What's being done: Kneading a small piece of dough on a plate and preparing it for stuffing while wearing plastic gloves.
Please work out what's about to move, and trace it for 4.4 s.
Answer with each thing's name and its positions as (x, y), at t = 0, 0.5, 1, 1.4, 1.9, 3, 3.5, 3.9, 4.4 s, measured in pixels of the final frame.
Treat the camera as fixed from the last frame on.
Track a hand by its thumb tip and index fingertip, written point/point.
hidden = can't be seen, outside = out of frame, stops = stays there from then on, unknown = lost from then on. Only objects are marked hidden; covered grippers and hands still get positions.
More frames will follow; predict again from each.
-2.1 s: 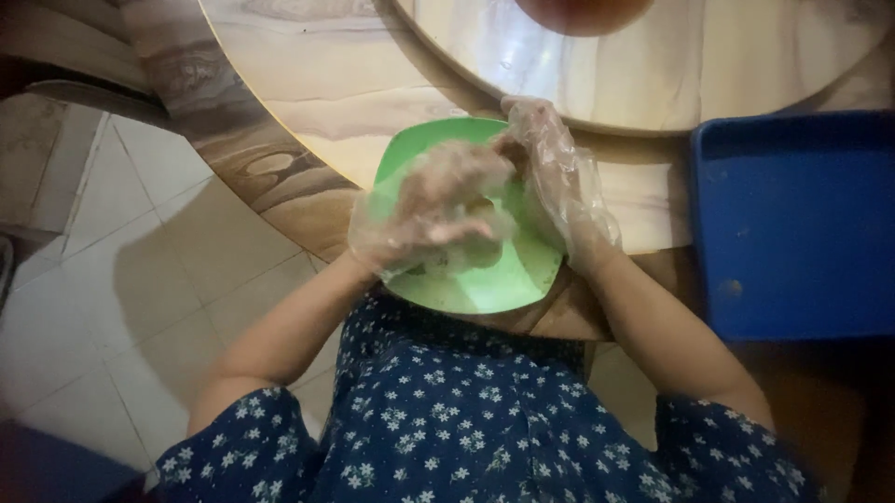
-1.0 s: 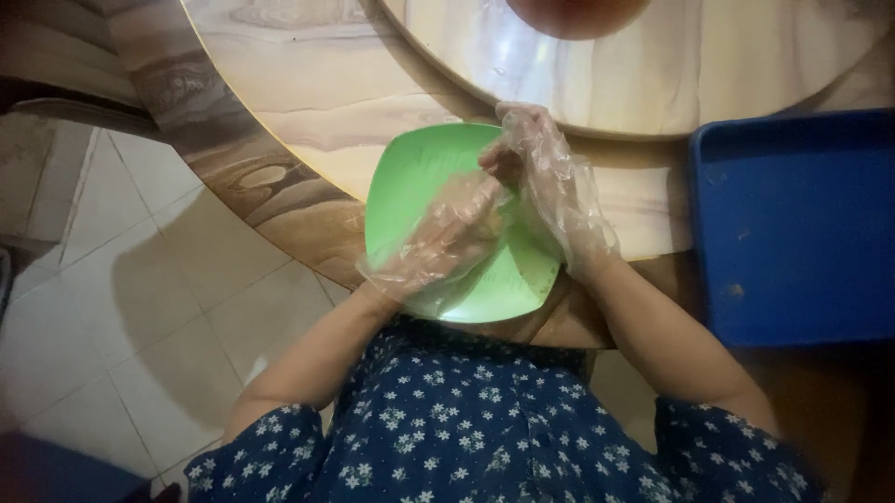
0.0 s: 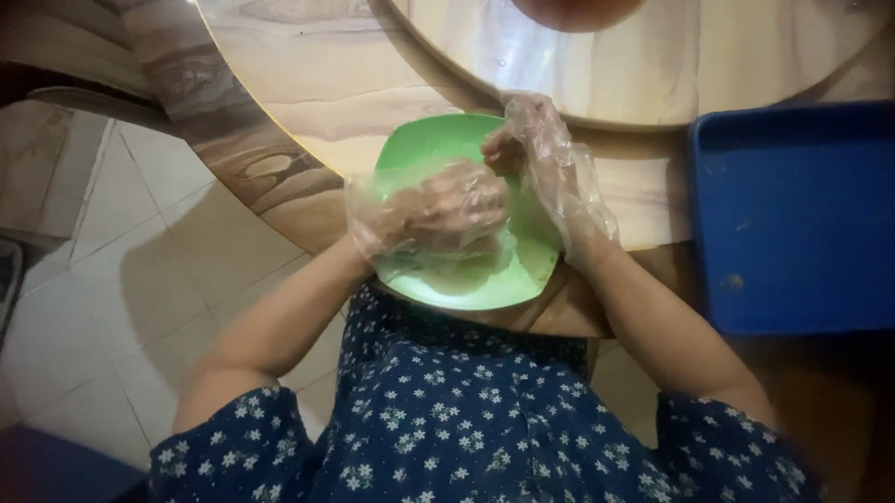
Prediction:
yellow-brown dough: hidden hidden hidden (495, 211) (503, 211) hidden hidden (471, 216) (493, 217)
left hand: (503, 224)/(523, 196) (511, 246)/(507, 219) (525, 266)/(499, 221) (537, 237)/(488, 201) (471, 212)/(478, 198) (482, 194)/(502, 168) (531, 237)/(514, 213) (518, 234)/(490, 156) (516, 219)/(508, 178)
right hand: (515, 103)/(496, 108) (516, 103)/(508, 103) (514, 107)/(507, 98) (520, 106)/(507, 99) (522, 103)/(508, 96) (523, 101)/(511, 96) (519, 109)/(507, 96) (515, 108)/(505, 101) (516, 102)/(509, 92)

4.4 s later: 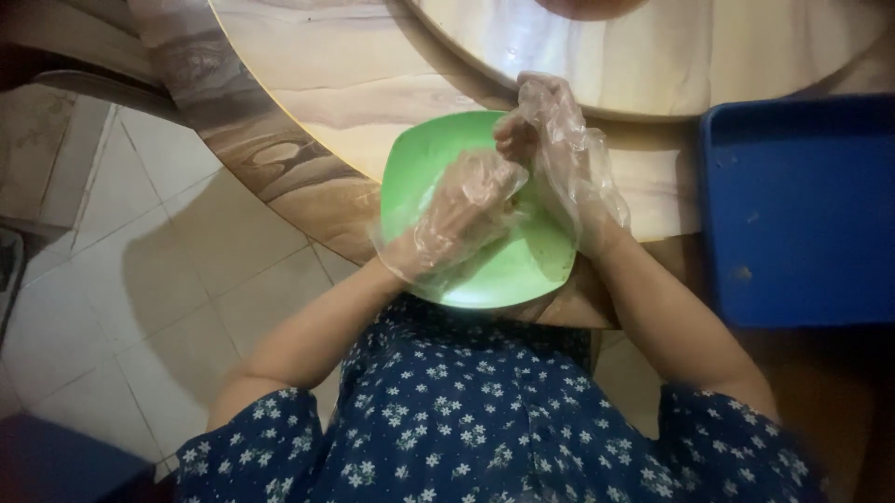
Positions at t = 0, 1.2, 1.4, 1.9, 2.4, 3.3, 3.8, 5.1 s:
yellow-brown dough: (503, 205) hidden hidden (470, 217) (470, 217) (454, 174) (463, 187) (450, 191)
left hand: (523, 211)/(516, 169) (419, 111)/(421, 75) (370, 134)/(368, 74) (397, 76)/(336, 45) (476, 198)/(379, 47) (418, 126)/(414, 70) (430, 139)/(410, 72) (391, 113)/(428, 80)
right hand: (529, 90)/(520, 82) (436, 198)/(451, 188) (427, 231)/(418, 156) (434, 227)/(414, 229) (259, 258)/(261, 256) (454, 178)/(447, 156) (489, 146)/(472, 132) (449, 167)/(457, 194)

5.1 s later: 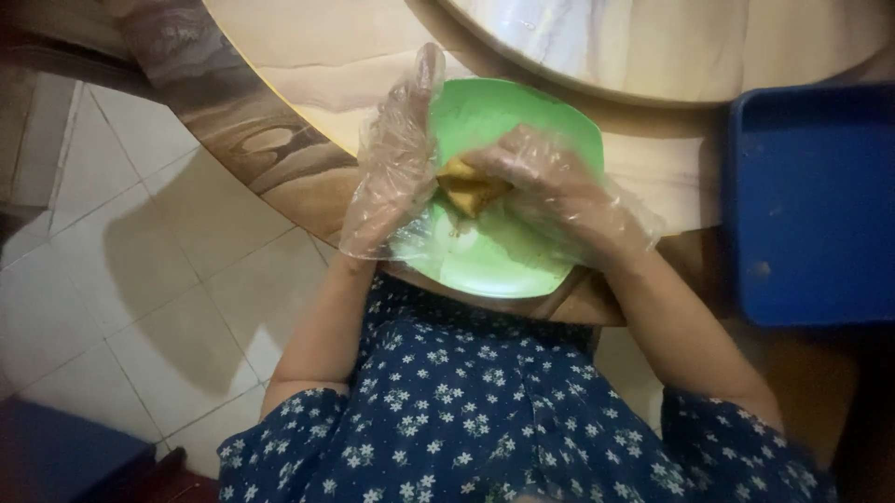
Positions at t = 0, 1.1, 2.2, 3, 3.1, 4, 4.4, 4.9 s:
yellow-brown dough: (471, 186) (474, 166) (470, 175) (484, 178) (487, 177) (479, 187) (469, 174) (464, 185)
left hand: (399, 92)/(442, 55) (405, 92)/(440, 51) (378, 109)/(384, 66) (370, 140)/(362, 93) (370, 140)/(361, 93) (372, 158)/(350, 107) (377, 163)/(352, 110) (392, 173)/(365, 116)
right hand: (470, 159)/(478, 188) (461, 190)/(449, 153) (446, 216)/(447, 160) (475, 194)/(466, 145) (478, 192)/(469, 147) (525, 174)/(503, 147) (462, 197)/(497, 201) (437, 225)/(445, 172)

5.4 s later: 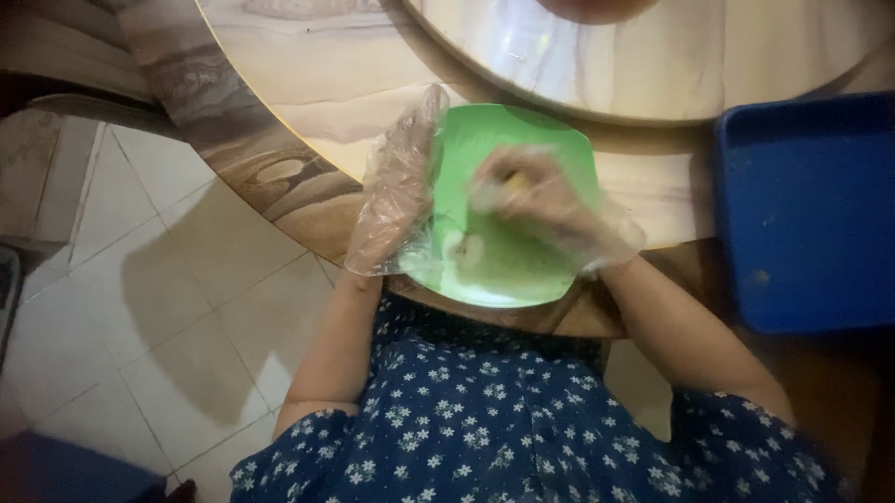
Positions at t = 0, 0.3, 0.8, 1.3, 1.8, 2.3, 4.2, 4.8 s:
yellow-brown dough: (512, 186) (485, 215) (477, 213) (499, 189) (496, 198) (493, 206) (461, 213) (503, 220)
left hand: (457, 174)/(422, 94) (476, 179)/(436, 95) (472, 156)/(440, 97) (468, 174)/(440, 105) (395, 146)/(429, 100) (456, 128)/(441, 97) (405, 171)/(445, 109) (414, 173)/(437, 106)
right hand: (490, 208)/(465, 187) (481, 194)/(468, 202) (462, 257)/(443, 183) (466, 227)/(456, 196) (458, 191)/(459, 220) (495, 244)/(481, 193) (475, 190)/(450, 194) (483, 229)/(484, 193)

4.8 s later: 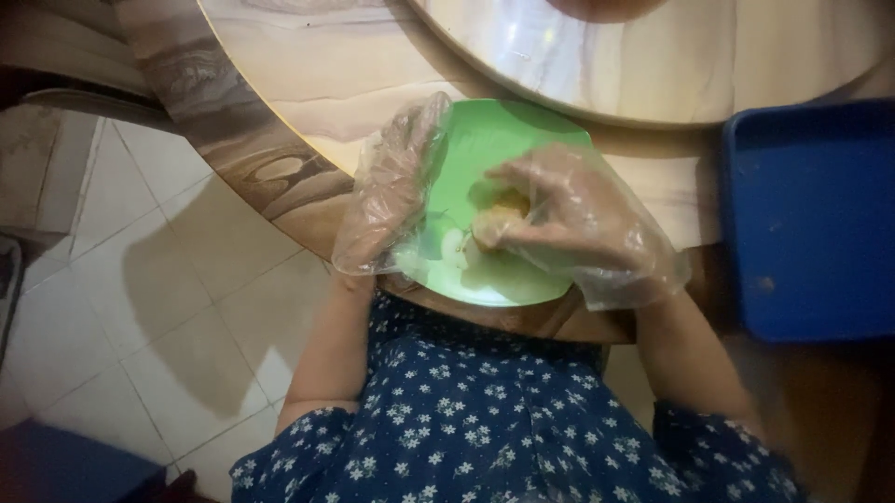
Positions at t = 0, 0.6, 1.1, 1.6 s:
yellow-brown dough: (501, 219) (478, 199) stops
left hand: (412, 169)/(436, 101) (388, 169)/(442, 114) (386, 169)/(437, 101) (406, 178)/(442, 100)
right hand: (480, 229)/(482, 191) (487, 212)/(491, 196) (501, 188)/(493, 224) (492, 236)/(473, 145)

